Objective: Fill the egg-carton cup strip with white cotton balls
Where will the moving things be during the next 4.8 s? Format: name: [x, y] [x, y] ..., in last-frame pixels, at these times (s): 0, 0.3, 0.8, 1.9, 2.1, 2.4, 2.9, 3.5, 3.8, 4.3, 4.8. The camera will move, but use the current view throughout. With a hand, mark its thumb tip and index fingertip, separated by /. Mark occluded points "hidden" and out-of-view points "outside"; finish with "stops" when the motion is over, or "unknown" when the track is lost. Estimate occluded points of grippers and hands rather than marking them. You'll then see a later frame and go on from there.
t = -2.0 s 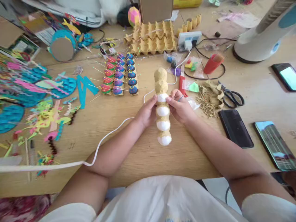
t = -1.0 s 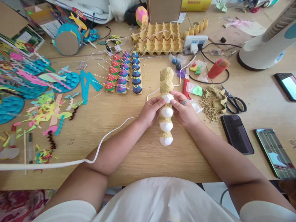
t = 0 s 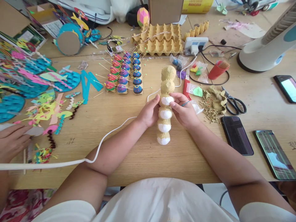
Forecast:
egg-carton cup strip with white balls: [166, 106] [164, 107] [165, 107] [168, 109] stops
left hand: [161, 91]/[167, 99] [163, 94]/[167, 99] [164, 93]/[167, 100] [168, 94]/[168, 103] [167, 94]/[169, 103] [168, 94]/[169, 103] [167, 94]/[169, 102] [168, 94]/[171, 103] [169, 94]/[170, 103] [171, 96]/[172, 105] [169, 95]/[170, 103]
right hand: [169, 102]/[169, 95] [167, 105]/[168, 98] [167, 103]/[167, 96] [167, 101]/[175, 98] [168, 100]/[175, 98] [169, 98]/[176, 100] [171, 96]/[176, 101] [170, 96]/[177, 101] [168, 97]/[177, 102] [170, 98]/[174, 101] [169, 96]/[175, 101]

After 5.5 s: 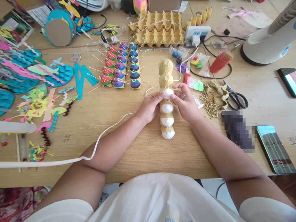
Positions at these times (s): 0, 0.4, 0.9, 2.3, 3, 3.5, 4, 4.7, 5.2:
right hand: [168, 93]/[174, 89] [164, 99]/[168, 90] [166, 100]/[166, 88] [168, 96]/[166, 87] [165, 100]/[167, 90] [166, 97]/[167, 91] [165, 98]/[167, 92] [166, 99]/[167, 92] [170, 95]/[168, 88]

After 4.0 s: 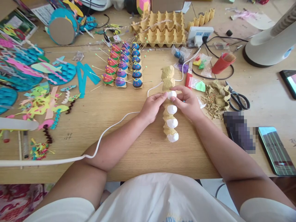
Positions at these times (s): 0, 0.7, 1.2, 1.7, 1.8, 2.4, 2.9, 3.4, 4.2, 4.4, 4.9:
left hand: [169, 90]/[170, 96] [169, 89]/[169, 97] [165, 86]/[171, 90] [171, 93]/[168, 96] [170, 90]/[169, 96] [166, 89]/[169, 95] [164, 85]/[171, 94] [163, 87]/[169, 94] [164, 89]/[167, 95] stops
right hand: [168, 97]/[170, 92] [168, 99]/[170, 92] [173, 95]/[171, 88] [177, 91]/[172, 88] [177, 91]/[174, 88] [175, 94]/[178, 91] [173, 94]/[177, 93] [173, 94]/[178, 94] [171, 95]/[176, 93] stops

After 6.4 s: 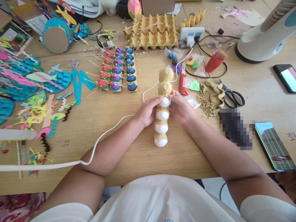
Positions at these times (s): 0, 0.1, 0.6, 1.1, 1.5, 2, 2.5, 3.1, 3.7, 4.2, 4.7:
egg-carton cup strip with white balls: [163, 107] [163, 107] [163, 106] [162, 106] [164, 106] [163, 106] [163, 105] [164, 105] [165, 104] [162, 101] [161, 103]
left hand: [163, 92]/[166, 100] [163, 92]/[166, 100] [162, 91]/[166, 99] [159, 89]/[165, 98] [160, 88]/[166, 98] [163, 93]/[163, 97] [160, 92]/[162, 96] [163, 93]/[163, 99] [163, 92]/[163, 97] [163, 93]/[160, 99] [158, 90]/[162, 97]
right hand: [166, 93]/[174, 97] [166, 94]/[174, 96] [166, 94]/[173, 96] [166, 94]/[173, 95] [168, 93]/[174, 93] [166, 93]/[171, 92] [168, 92]/[171, 90] [167, 93]/[171, 91] [166, 93]/[166, 86] [163, 99]/[164, 89] [162, 101]/[163, 92]

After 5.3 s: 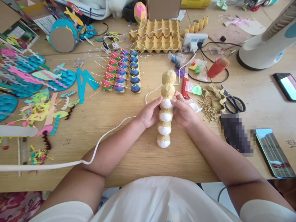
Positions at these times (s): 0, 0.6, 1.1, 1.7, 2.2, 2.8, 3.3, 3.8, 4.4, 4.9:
left hand: [164, 94]/[167, 103] [165, 95]/[167, 103] [168, 98]/[168, 103] [167, 98]/[169, 103] [166, 94]/[170, 102] [167, 96]/[166, 101] [169, 98]/[165, 103] [166, 93]/[167, 100] [169, 99]/[164, 104] [160, 89]/[168, 99]
right hand: [171, 99]/[175, 96] [170, 99]/[172, 98] [167, 101]/[170, 97] [167, 102]/[171, 97] [170, 100]/[172, 93] [170, 97]/[172, 89] [171, 96]/[173, 89] [170, 98]/[171, 89] [170, 98]/[172, 89] [171, 98]/[170, 91]

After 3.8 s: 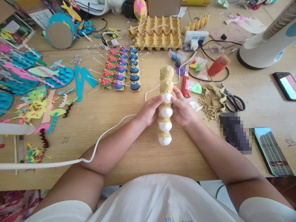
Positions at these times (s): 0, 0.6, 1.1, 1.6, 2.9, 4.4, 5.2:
left hand: [166, 91]/[167, 98] [170, 97]/[164, 102] [161, 87]/[168, 97] [165, 93]/[166, 99] [163, 89]/[168, 94] [165, 93]/[167, 97] [158, 86]/[165, 93]

